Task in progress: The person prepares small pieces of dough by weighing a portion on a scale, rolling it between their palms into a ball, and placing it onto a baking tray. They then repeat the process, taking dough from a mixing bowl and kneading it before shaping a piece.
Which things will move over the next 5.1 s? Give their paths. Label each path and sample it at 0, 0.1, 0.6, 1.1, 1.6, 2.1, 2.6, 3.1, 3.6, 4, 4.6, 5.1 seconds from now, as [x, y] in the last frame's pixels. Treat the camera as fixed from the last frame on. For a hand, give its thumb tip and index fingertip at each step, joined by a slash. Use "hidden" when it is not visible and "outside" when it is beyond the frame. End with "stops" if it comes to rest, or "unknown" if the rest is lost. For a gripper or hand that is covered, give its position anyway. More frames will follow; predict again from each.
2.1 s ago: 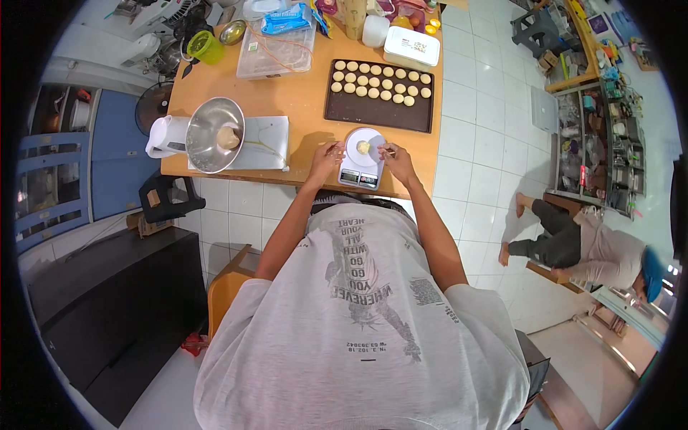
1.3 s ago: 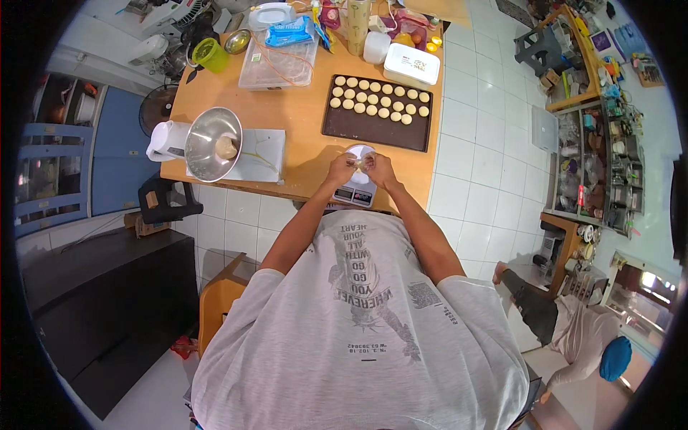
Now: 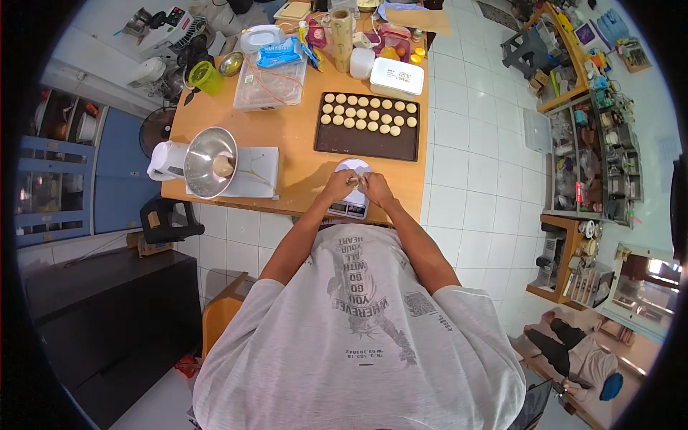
left hand: [357, 183]/[357, 179] [357, 184]/[358, 179] [351, 182]/[352, 178] [348, 174]/[346, 167] [345, 181]/[347, 177] [291, 168]/[293, 163] [227, 168]/[227, 163] [230, 172]/[226, 159] [230, 173]/[228, 163] [227, 171]/[224, 160] [295, 160]/[298, 154] [339, 179]/[342, 181]
right hand: [361, 178]/[363, 181] [361, 179]/[364, 182] [361, 179]/[363, 180] [377, 177]/[375, 178] [362, 178]/[358, 174] [296, 167]/[295, 159] [233, 169]/[231, 164] [239, 171]/[247, 157] [237, 170]/[243, 161] [235, 172]/[235, 160] [312, 175]/[311, 173] [363, 196]/[368, 183]

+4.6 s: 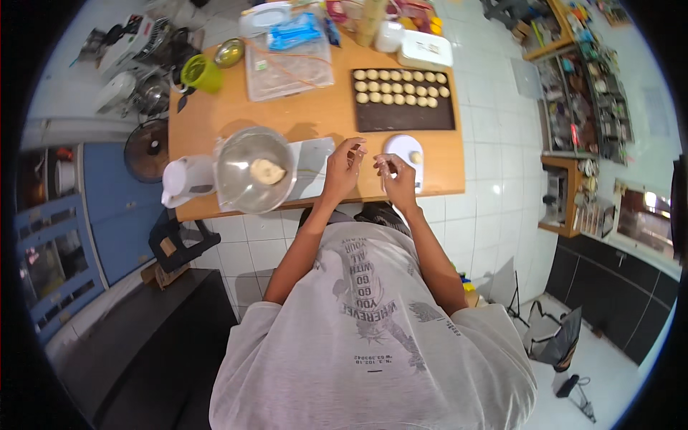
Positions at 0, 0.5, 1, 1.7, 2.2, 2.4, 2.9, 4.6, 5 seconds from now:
small dough piece: [415, 157] [415, 157] [407, 156] [329, 145] [237, 157] [237, 154] [236, 148] hidden hidden
left hand: [363, 150]/[363, 143] [389, 159]/[389, 160] [385, 150]/[390, 154] [315, 115]/[338, 106] [221, 125]/[250, 115] [218, 123]/[242, 114] [221, 115]/[253, 108] [199, 132]/[227, 105] [195, 129]/[225, 95]
right hand: [381, 162]/[377, 160] [411, 171]/[413, 157] [406, 164]/[407, 152] [339, 152]/[331, 136] [246, 172]/[241, 159] [238, 175]/[232, 157] [241, 169]/[239, 155] [193, 157]/[215, 99] [196, 144]/[215, 87]

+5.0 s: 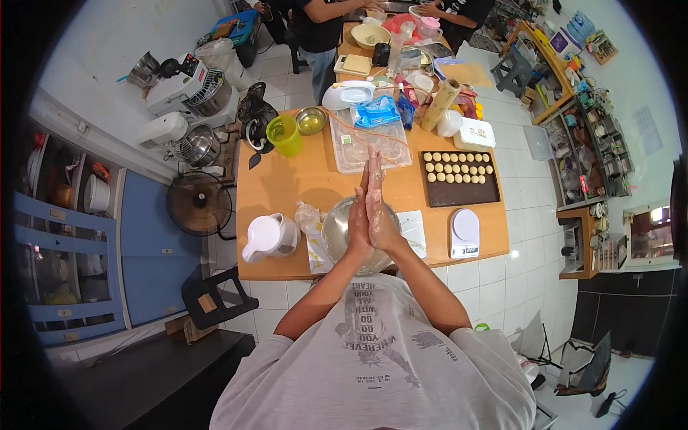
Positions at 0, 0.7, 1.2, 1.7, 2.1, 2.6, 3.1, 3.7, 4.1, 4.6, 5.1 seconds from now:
small dough piece: hidden [346, 206] [345, 213] [350, 211] [353, 225] [348, 221] [348, 208] [347, 225] [353, 228] [351, 216] [354, 215]
left hand: [353, 187]/[367, 163] [316, 182]/[359, 146] [320, 181]/[369, 152] [327, 184]/[372, 150] [335, 179]/[390, 176] [335, 179]/[372, 178] [336, 175]/[360, 159] [331, 187]/[366, 179] [334, 190]/[372, 180] [326, 184]/[370, 171] [332, 175]/[375, 164]
right hand: [367, 201]/[372, 154] [342, 243]/[342, 212] [357, 223]/[356, 201] [350, 241]/[347, 222] [367, 232]/[358, 214] [354, 244]/[352, 224] [358, 227]/[360, 205] [354, 233]/[352, 222] [354, 234]/[349, 221] [357, 226]/[354, 200] [365, 219]/[364, 206]

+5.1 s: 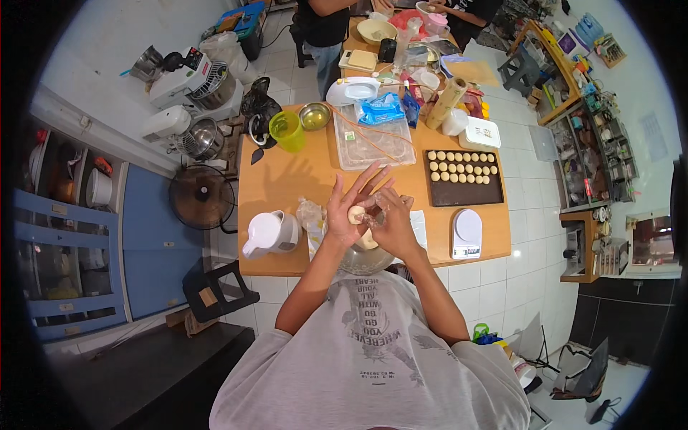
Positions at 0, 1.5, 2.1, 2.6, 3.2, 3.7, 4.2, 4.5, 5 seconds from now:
small dough piece: [356, 215] [364, 233] [358, 216] [365, 220] [369, 217] [369, 225] [356, 220] [357, 221] [366, 220]
left hand: [335, 174]/[379, 164] [361, 196]/[384, 196] [337, 180]/[375, 173] [347, 185]/[381, 181] [354, 183]/[384, 180] [363, 186]/[392, 193] [341, 187]/[373, 189] [340, 187]/[371, 186] [352, 187]/[381, 188]
right hand: [368, 219]/[366, 205] [374, 244]/[369, 226] [367, 225]/[369, 214] [375, 224]/[373, 211] [383, 225]/[378, 212] [381, 227]/[376, 218] [366, 225]/[363, 214] [367, 226]/[364, 216] [374, 226]/[373, 216]

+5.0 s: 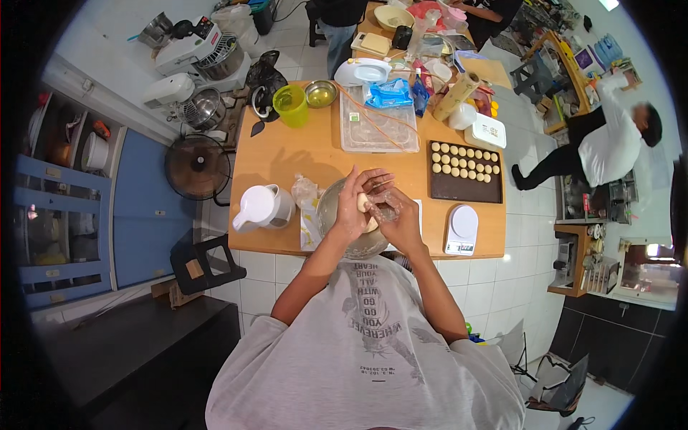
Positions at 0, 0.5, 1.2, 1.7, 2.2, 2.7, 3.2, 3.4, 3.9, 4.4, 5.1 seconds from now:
small dough piece: [363, 202] [371, 204] [363, 194] [354, 207] [342, 210] [351, 208] [360, 206] [364, 205] [373, 215] [354, 201] [381, 199]
left hand: [352, 166]/[382, 171] [358, 170]/[396, 171] [334, 168]/[372, 158] [335, 168]/[376, 163] [322, 165]/[364, 153] [331, 172]/[378, 160] [329, 174]/[384, 161] [327, 162]/[380, 148] [337, 162]/[388, 147] [321, 160]/[352, 148] [373, 202]/[373, 194]
right hand: [370, 209]/[371, 199] [379, 207]/[379, 196] [369, 207]/[370, 193] [367, 210]/[365, 195] [355, 222]/[351, 200] [336, 186]/[342, 148] [372, 157]/[382, 132] [422, 153]/[399, 133] [390, 164]/[392, 143] [359, 210]/[360, 192] [381, 202]/[382, 195]

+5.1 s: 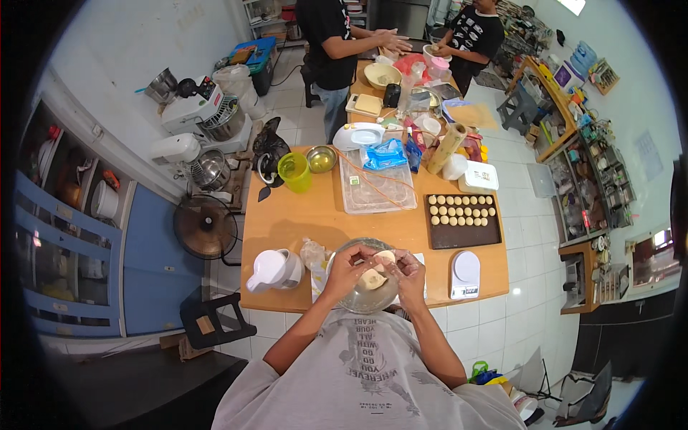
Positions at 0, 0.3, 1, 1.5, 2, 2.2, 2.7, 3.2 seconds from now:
small dough piece: [385, 258] [379, 262] [376, 271] [383, 261] [380, 263] [378, 259] [380, 260] [378, 265]
left hand: [378, 261]/[377, 254] [374, 263]/[373, 257] [371, 275]/[370, 266] [379, 268]/[377, 257] [377, 267]/[376, 254] [374, 266]/[372, 252] [377, 266]/[376, 256] [374, 268]/[373, 263]
right hand: [385, 260]/[386, 254] [379, 265]/[379, 258] [377, 273]/[376, 264] [382, 260]/[388, 250] [381, 262]/[381, 254] [383, 259]/[385, 250] [380, 262]/[381, 255] [380, 265]/[380, 258]

